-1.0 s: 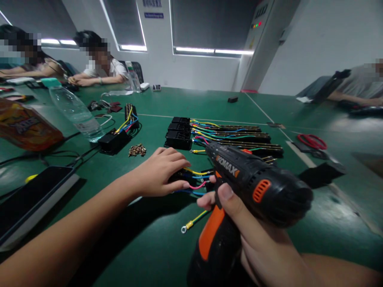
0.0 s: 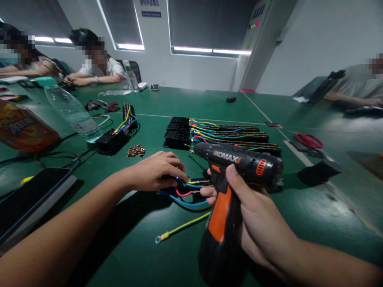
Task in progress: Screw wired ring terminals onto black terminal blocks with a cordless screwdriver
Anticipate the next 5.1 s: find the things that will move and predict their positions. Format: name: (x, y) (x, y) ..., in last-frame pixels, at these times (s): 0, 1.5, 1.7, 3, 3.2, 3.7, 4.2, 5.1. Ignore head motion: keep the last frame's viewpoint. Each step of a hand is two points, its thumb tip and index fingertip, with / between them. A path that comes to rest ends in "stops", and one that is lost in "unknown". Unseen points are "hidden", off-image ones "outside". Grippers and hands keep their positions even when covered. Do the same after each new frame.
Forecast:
black and orange cordless screwdriver: (227, 187) (244, 157) (244, 158) (239, 156) stops
black terminal block: (171, 179) (168, 178) (167, 178) (163, 179) (165, 179) (165, 180) (165, 179) (162, 175)
black rail with coloured wires: (205, 191) (231, 186) stops
left hand: (177, 183)/(189, 183) (176, 186)/(188, 183) (177, 185)/(188, 178) (171, 189)/(178, 169) (167, 188)/(179, 166) (166, 188)/(180, 167) (167, 188)/(179, 167) (155, 163)/(162, 154)
right hand: (225, 162)/(211, 171) (240, 148)/(239, 147) (242, 150)/(244, 149) (170, 196)/(171, 185) (171, 195)/(174, 189) (176, 193)/(178, 193) stops

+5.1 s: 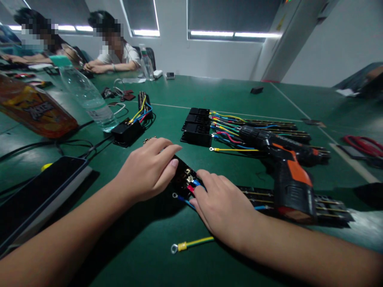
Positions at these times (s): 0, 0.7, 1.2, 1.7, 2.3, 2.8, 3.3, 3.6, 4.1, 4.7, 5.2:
left hand: (175, 162)/(182, 151) (162, 150)/(154, 132) (161, 148)/(160, 139) (163, 152)/(160, 137) (149, 156)/(149, 147) (148, 154)/(150, 147) (150, 155)/(152, 152) (151, 154)/(152, 151) (153, 153)/(152, 153) (155, 158)/(152, 162) (160, 157)/(157, 158)

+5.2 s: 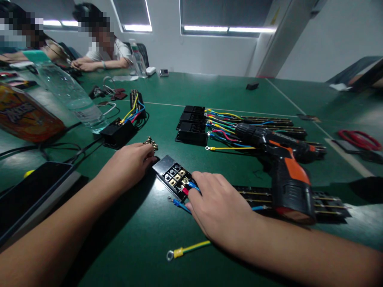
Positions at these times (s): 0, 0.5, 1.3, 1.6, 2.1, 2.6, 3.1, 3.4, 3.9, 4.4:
small brass screw: hidden hidden hidden hidden (170, 162) (173, 166) (171, 166) (173, 168) (174, 170) (176, 172)
left hand: (154, 158)/(151, 160) (151, 155)/(148, 158) (170, 166)/(176, 165) (171, 164)/(174, 162) (176, 166)/(175, 165) (177, 169)/(181, 166) (180, 171)/(182, 168) (179, 170)/(184, 169) (177, 175)/(183, 167) (177, 178)/(180, 169)
right hand: (192, 201)/(194, 200) (187, 203)/(194, 198) (190, 200)/(192, 193) (189, 201)/(194, 197) (189, 200)/(194, 206) (189, 199)/(191, 200) (186, 200)/(188, 196) (185, 197)/(186, 197) (187, 197)/(186, 199) (189, 189)/(192, 198)

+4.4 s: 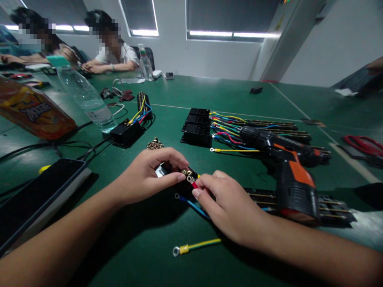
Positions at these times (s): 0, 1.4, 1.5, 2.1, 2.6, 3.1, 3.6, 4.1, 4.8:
small brass screw: (184, 171) hidden hidden hidden hidden (191, 182) (189, 180) (189, 180) hidden
left hand: (185, 177)/(187, 169) (187, 183)/(195, 183) (189, 182)/(195, 183) (189, 182)/(195, 183) (189, 181)/(196, 184) (189, 183)/(194, 180) (188, 186)/(193, 173) (184, 190)/(189, 176) (183, 186)/(187, 183)

